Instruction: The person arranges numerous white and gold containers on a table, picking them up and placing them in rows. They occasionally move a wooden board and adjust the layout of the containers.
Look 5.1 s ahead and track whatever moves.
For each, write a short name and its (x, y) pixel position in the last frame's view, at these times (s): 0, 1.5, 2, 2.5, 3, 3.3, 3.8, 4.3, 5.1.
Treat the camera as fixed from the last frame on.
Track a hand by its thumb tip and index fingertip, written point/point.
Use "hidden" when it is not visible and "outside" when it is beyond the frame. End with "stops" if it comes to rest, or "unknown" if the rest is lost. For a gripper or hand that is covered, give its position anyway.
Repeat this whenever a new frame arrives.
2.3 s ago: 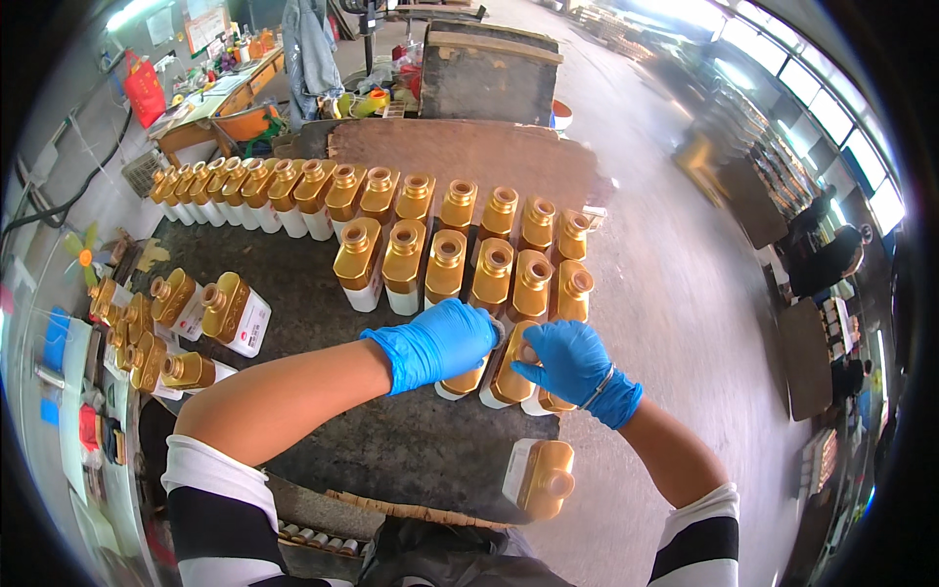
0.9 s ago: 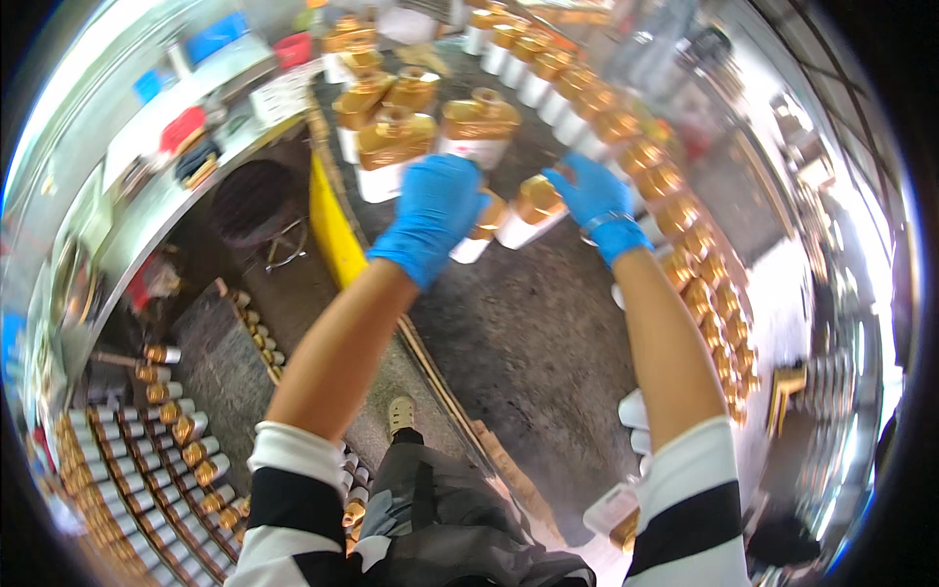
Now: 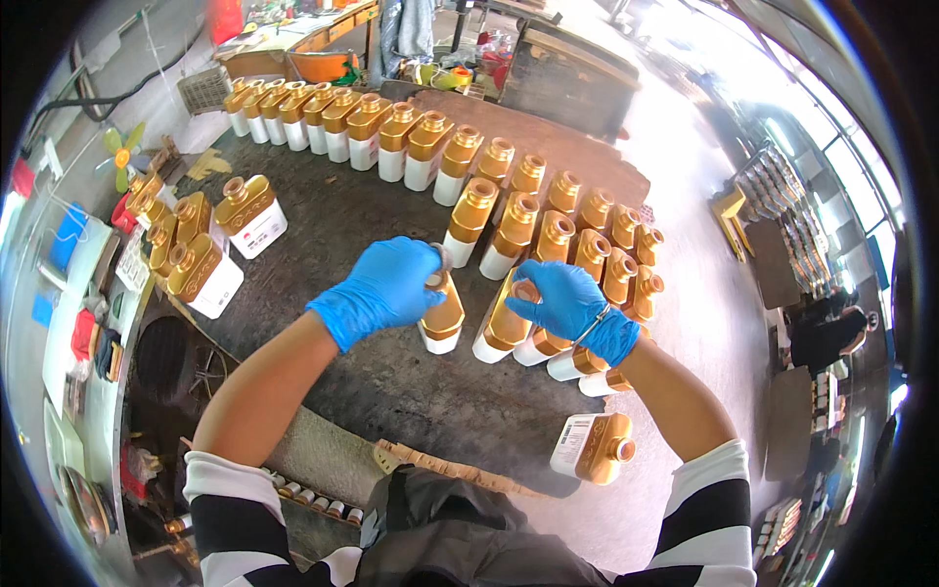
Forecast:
white and gold bottle: (440, 313) (487, 289) stops
white and gold bottle: (503, 323) (520, 313) (527, 306) stops
white and gold bottle: (204, 276) (204, 276) (204, 276) (204, 276) (200, 274) (206, 277) (223, 266) (335, 209) (400, 196)
white and gold bottle: (251, 216) (251, 216) (251, 216) (251, 216) (251, 216) (246, 218) (274, 209) (411, 207) (435, 207)
left hand: (438, 293)/(437, 274) (476, 277)/(485, 245) (245, 465)/(236, 442) (201, 392)/(198, 371) (190, 286)/(200, 264) (194, 287)/(201, 268) (208, 275)/(209, 256) (335, 203)/(334, 189) (414, 178)/(414, 170)
right hand: (512, 303)/(524, 285) (528, 292)/(542, 280) (557, 315)/(573, 303) (584, 313)/(591, 290) (341, 233)/(348, 201) (232, 203)/(247, 201) (271, 189)/(291, 183) (406, 196)/(424, 189) (441, 194)/(460, 189)

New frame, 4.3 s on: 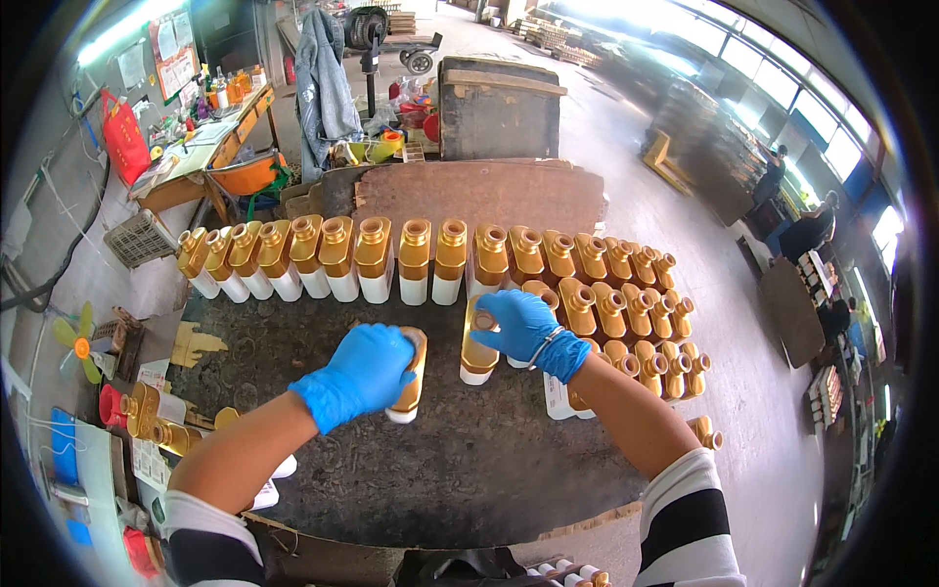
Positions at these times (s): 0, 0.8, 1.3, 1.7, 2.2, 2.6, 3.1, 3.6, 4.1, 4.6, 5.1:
white and gold bottle: (405, 374) (449, 325) stops
white and gold bottle: (480, 340) (495, 328) stops
white and gold bottle: (221, 474) (221, 474) (221, 474) (221, 474) (221, 474) (242, 484) (248, 486) (450, 532) (620, 476) (648, 450) (646, 448)
white and gold bottle: (242, 442) (242, 442) (242, 442) (242, 442) (242, 442) (255, 456) (288, 461) (595, 504) (663, 463) (672, 446) (677, 450)
left hand: (407, 371)/(398, 356) (461, 305)/(454, 295) (445, 410)/(435, 389) (324, 534)/(314, 500) (261, 538)/(241, 512) (229, 482)/(212, 448) (236, 485)/(222, 464) (446, 540)/(439, 518) (631, 484)/(630, 463) (664, 455)/(663, 429) (647, 466)/(652, 427)
right hand: (475, 334)/(487, 319) (497, 313)/(510, 299) (507, 316)/(521, 302) (511, 312)/(524, 299) (511, 298)/(518, 266) (231, 451)/(234, 427) (278, 467)/(286, 455) (588, 512)/(595, 503) (663, 466)/(672, 455) (668, 444)/(677, 435) (669, 452)/(684, 424)

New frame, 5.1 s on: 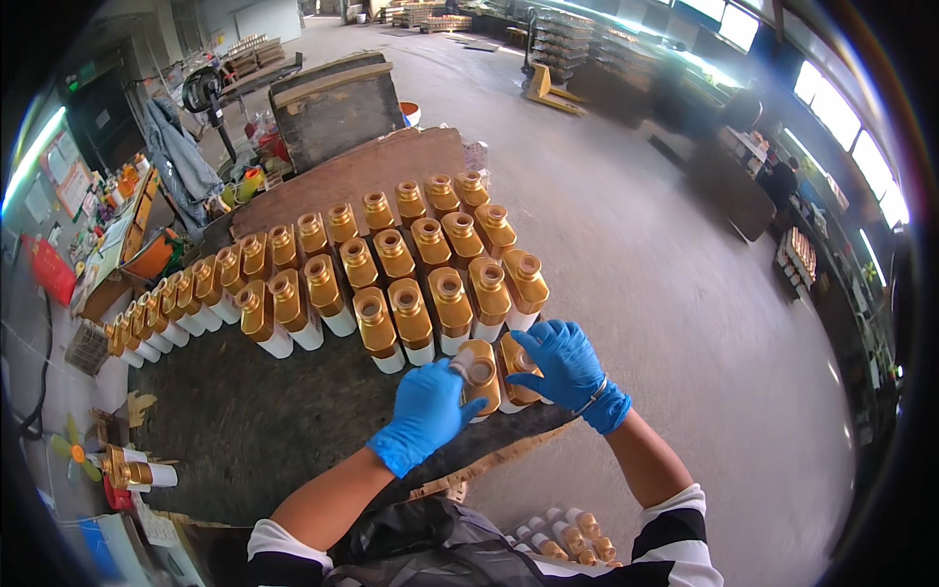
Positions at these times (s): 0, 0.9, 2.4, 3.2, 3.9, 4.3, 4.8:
white and gold bottle: hidden hidden (113, 469) hidden hidden (133, 459) (163, 469)
white and gold bottle: (148, 474) (148, 474) (148, 474) hidden hidden (156, 470) (233, 481)
left hand: (482, 399)/(467, 354) (218, 495)/(214, 481) (135, 469)/(129, 470) (109, 456)/(104, 449) (120, 463)/(111, 446) (122, 455)/(117, 447) (122, 464)/(116, 453)
right hand: (510, 376)/(519, 340) (477, 373)/(487, 355) (436, 449)/(445, 453) (191, 458)/(193, 446) (148, 479)/(148, 476) (144, 470)/(145, 466) (196, 469)/(197, 456)

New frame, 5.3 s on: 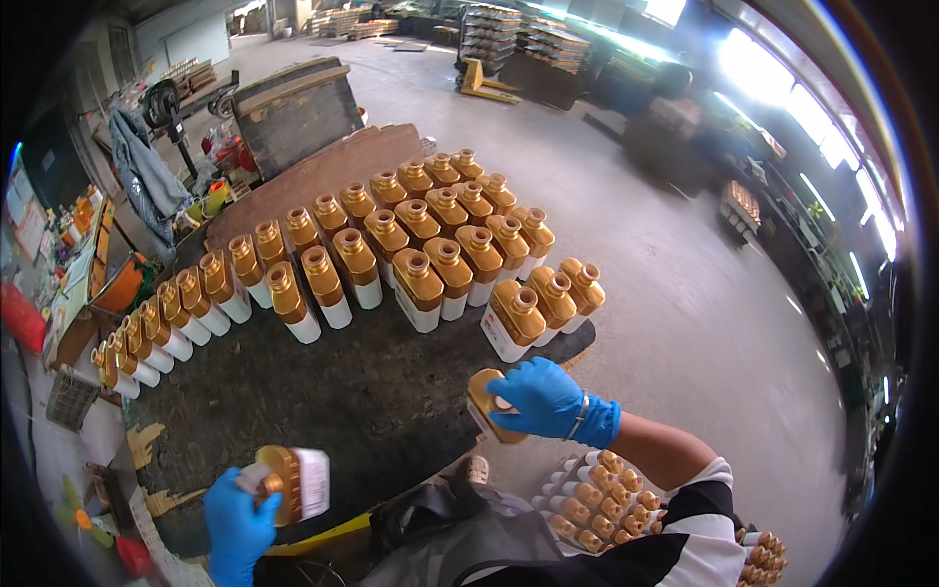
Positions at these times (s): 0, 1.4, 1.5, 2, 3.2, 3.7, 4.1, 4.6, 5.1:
white and gold bottle: (291, 484) (453, 351) stops
white and gold bottle: (496, 406) (486, 337) stops
left hand: (278, 498)/(264, 474) (468, 344)/(448, 327) (465, 343)/(446, 327) (492, 303)/(469, 253) (774, 463)/(754, 302) (611, 460)/(619, 418) (603, 472)/(618, 446) (568, 498)/(571, 500) (541, 497)/(538, 498)
right hand: (495, 415)/(506, 400) (481, 339)/(493, 323) (480, 338)/(490, 318) (528, 361)/(526, 330) (565, 532)/(580, 521) (571, 558)/(579, 553) (537, 578)/(545, 576) (526, 551)/(531, 552) (521, 559)/(516, 559)

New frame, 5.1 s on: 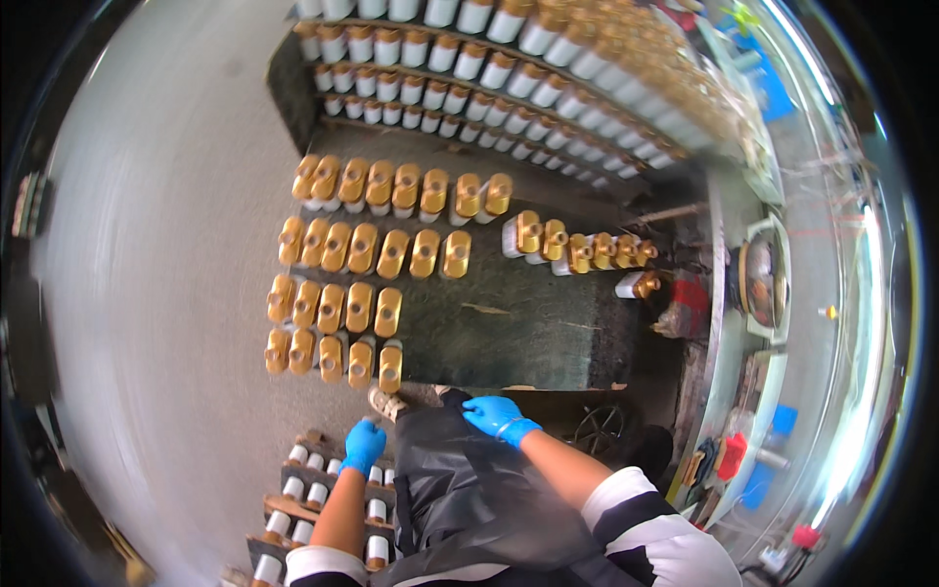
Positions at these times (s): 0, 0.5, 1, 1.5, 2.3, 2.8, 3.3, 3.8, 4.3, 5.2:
white and gold bottle: (522, 235) (522, 235) (522, 235) (518, 232) (510, 320) (493, 565) outside outside outside outside
white and gold bottle: (550, 242) (550, 242) (550, 242) (546, 240) (545, 256) (559, 361) (487, 574) outside outside outside
left hand: (377, 428)/(378, 418) (403, 414)/(392, 412) (430, 367)/(432, 364) (525, 243)/(526, 224) (525, 330)/(518, 327) (523, 583)/(501, 586) outside outside outside outside
right hand: (464, 416)/(465, 405) (554, 461)/(554, 461) (557, 401)/(558, 389) (552, 254)/(556, 226) (543, 262)/(551, 251) (571, 364)/(572, 349) (513, 586)/outside outside outside outside

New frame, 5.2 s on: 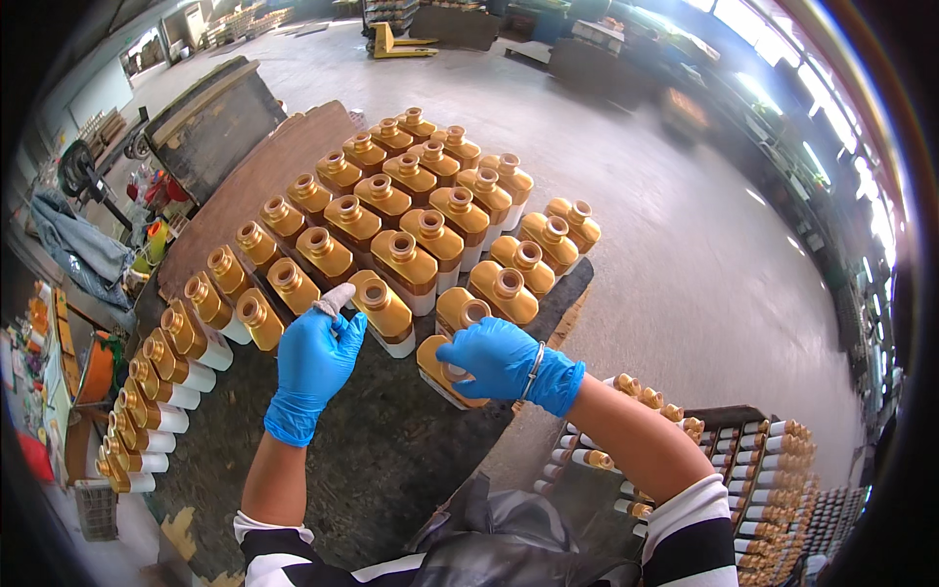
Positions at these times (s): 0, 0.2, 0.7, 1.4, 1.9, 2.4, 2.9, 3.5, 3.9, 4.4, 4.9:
white and gold bottle: (611, 586) (611, 586) (611, 586) (611, 586) (602, 581) (600, 567) (595, 534) (530, 572) (381, 433) (355, 352) (355, 358)
white and gold bottle: outside outside outside outside outside outside outside (630, 536) (561, 505) (436, 443) (418, 418)
left hand: (360, 318)/(350, 286) (376, 320)/(371, 288) (465, 349)/(475, 322) (648, 573)/(650, 576) (597, 584)/(603, 583) (590, 572)/(594, 568) (589, 549)/(592, 536) (535, 571)/(528, 552) (379, 420)/(363, 405) (350, 327)/(336, 315) (351, 336)/(336, 320)
right hand: (461, 378)/(460, 361) (465, 370)/(457, 327) (606, 513)/(609, 506) outside outside outside outside (635, 548)/(641, 536) (586, 519)/(580, 499) (465, 457)/(459, 442) (436, 425)/(427, 413)

